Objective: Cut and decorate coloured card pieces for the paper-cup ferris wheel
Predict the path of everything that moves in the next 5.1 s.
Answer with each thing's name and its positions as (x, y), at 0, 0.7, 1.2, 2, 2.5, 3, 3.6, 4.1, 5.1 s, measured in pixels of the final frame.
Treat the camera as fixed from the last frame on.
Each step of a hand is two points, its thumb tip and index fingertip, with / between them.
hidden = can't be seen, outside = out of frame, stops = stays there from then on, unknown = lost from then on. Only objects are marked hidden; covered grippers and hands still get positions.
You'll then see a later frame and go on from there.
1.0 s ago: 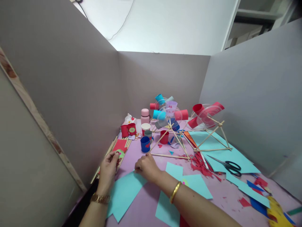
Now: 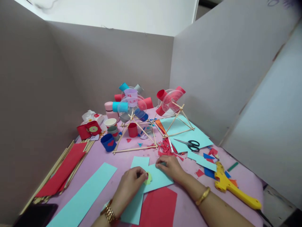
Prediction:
short light blue card strip: (156, 177) (156, 178) (156, 178) (149, 178) stops
dark blue cup with red heart: (109, 143) (109, 143) (109, 143) (109, 143) (109, 143) (109, 143) (106, 146) (89, 143) (88, 146)
grey cup with red heart: (114, 133) (114, 133) (114, 133) (114, 133) (114, 133) (114, 133) (114, 133) (114, 133) (103, 135)
left hand: (147, 174)/(146, 180) (147, 174)/(147, 179) (147, 173)/(146, 177) (144, 193)/(149, 179) (142, 184)/(145, 175) (136, 189)/(143, 177) (104, 148)/(103, 145) (94, 142)/(94, 137) (112, 131)/(111, 126)
right hand: (157, 165)/(156, 167) (157, 165)/(156, 166) (157, 164)/(156, 165) (163, 180)/(151, 179) (161, 176)/(153, 171) (148, 207)/(141, 181) (158, 170)/(155, 159) (161, 167)/(158, 160) (161, 165)/(158, 158)

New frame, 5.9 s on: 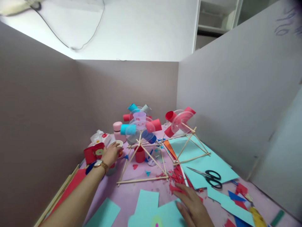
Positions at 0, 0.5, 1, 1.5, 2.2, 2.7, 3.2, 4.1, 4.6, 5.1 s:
green paper flower: (157, 222) (157, 222) (157, 222) (157, 222) (168, 202) (173, 214) (172, 215) hidden hidden hidden
short light blue card strip: (158, 218) (158, 218) (158, 218) (162, 220) (166, 202) (172, 215) (171, 217) (182, 200) (192, 193) (195, 190)
light blue card strip with flower: (147, 201) (147, 201) (147, 201) (147, 201) (147, 201) outside (125, 205) outside outside (182, 214)
light blue card strip with flower: hidden hidden hidden hidden outside outside outside outside outside (143, 204)
left hand: (124, 149)/(123, 145) (143, 219)/(146, 198) outside/(157, 222) outside/(133, 215) (148, 218)/(146, 221) outside (126, 216)/(126, 215) outside (155, 222)/(157, 220) (138, 209)/(138, 211)
right hand: (178, 206)/(173, 194) (174, 215)/(168, 200) outside/(158, 226) (182, 218)/(179, 198) (182, 212)/(176, 210) (176, 219)/outside (175, 222)/outside outside (183, 215)/(177, 207) (186, 204)/(179, 197)

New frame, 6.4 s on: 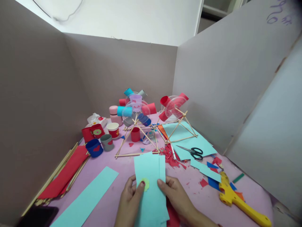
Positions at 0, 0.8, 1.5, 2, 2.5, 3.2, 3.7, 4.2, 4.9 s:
light blue card strip with flower: (148, 188) (147, 195) (133, 191) hidden hidden hidden hidden hidden hidden
plain light blue card strip: (87, 198) (78, 203) (109, 183) (140, 168) stops
black-handled scissors: (193, 152) (193, 152) (193, 152) (193, 152) (193, 149) (197, 149) (194, 176) stops
large light blue card sheet: (187, 141) (187, 141) (187, 141) (187, 141) (187, 141) (189, 134) (186, 127) stops
left hand: (146, 180)/(143, 175) (104, 185)/(101, 176) (114, 177)/(111, 176) unknown
right hand: (158, 181)/(151, 184) (154, 192)/(148, 190) (149, 176)/(150, 165) (164, 171)/(165, 163) (195, 151)/(193, 150) (203, 153)/(198, 146) (204, 178)/(195, 171) (192, 150)/(191, 147) (191, 143)/(191, 140)

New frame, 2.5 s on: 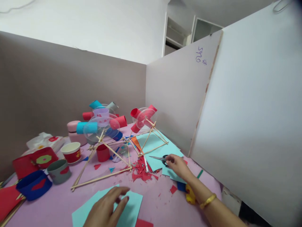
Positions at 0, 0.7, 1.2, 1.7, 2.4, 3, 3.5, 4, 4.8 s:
black-handled scissors: (165, 160) (169, 159) (167, 189) stops
large light blue card sheet: (157, 149) (159, 146) (157, 140) (157, 140) (157, 140) (155, 139) (156, 140) (156, 139) (156, 150)
bundle of grey and coloured card offcuts: hidden hidden (163, 154) (160, 156) (161, 150) (164, 148) (165, 152) (168, 159) (163, 148)
right hand: (166, 162)/(165, 161) (174, 162)/(170, 156) (175, 188)/(166, 183) (164, 161)/(164, 158) (163, 154)/(164, 151) (164, 155)/(163, 152) (165, 161)/(164, 158) (178, 164)/(175, 166) (178, 147)/(175, 148)

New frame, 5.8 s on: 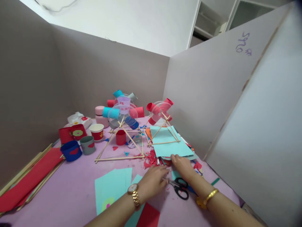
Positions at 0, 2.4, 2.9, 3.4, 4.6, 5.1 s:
plain light blue card strip: (116, 188) (116, 188) (116, 188) (112, 212) (104, 224) (100, 187)
bundle of grey and coloured card offcuts: (177, 158) (173, 163) stops
right hand: (172, 162)/(172, 159) (137, 174)/(135, 177) (137, 175)/(135, 178) (132, 184)/(132, 176) (126, 186)/(129, 177) (131, 179)/(134, 166)

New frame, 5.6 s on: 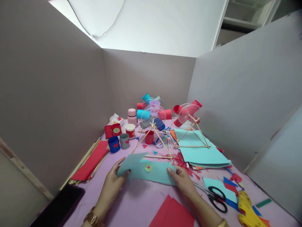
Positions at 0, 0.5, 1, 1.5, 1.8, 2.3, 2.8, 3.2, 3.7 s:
light blue card strip with flower: hidden hidden hidden hidden hidden hidden (146, 176) (149, 171) (144, 169)
light blue card strip with flower: (151, 170) (155, 174) (161, 175) (170, 162) (165, 197) (153, 195) (155, 193) (154, 191) (151, 187)
plain light blue card strip: (132, 164) (135, 160) (147, 163) (124, 165) (132, 167) (141, 187) (133, 192) hidden hidden
left hand: (130, 168)/(127, 159) (134, 169)/(138, 165) (139, 175)/(143, 166) (125, 164)/(127, 164) (134, 171)/(138, 169) (149, 186)/(152, 191) (145, 180)/(150, 177) (148, 186)/(153, 177) (143, 177)/(147, 170)
right hand: (168, 169)/(166, 173) (167, 169)/(166, 172) (168, 168)/(167, 169) (185, 159)/(186, 156) (180, 171)/(180, 173) (168, 168)/(167, 166) (166, 171)/(169, 168) (166, 171)/(169, 165) (167, 177)/(168, 168)

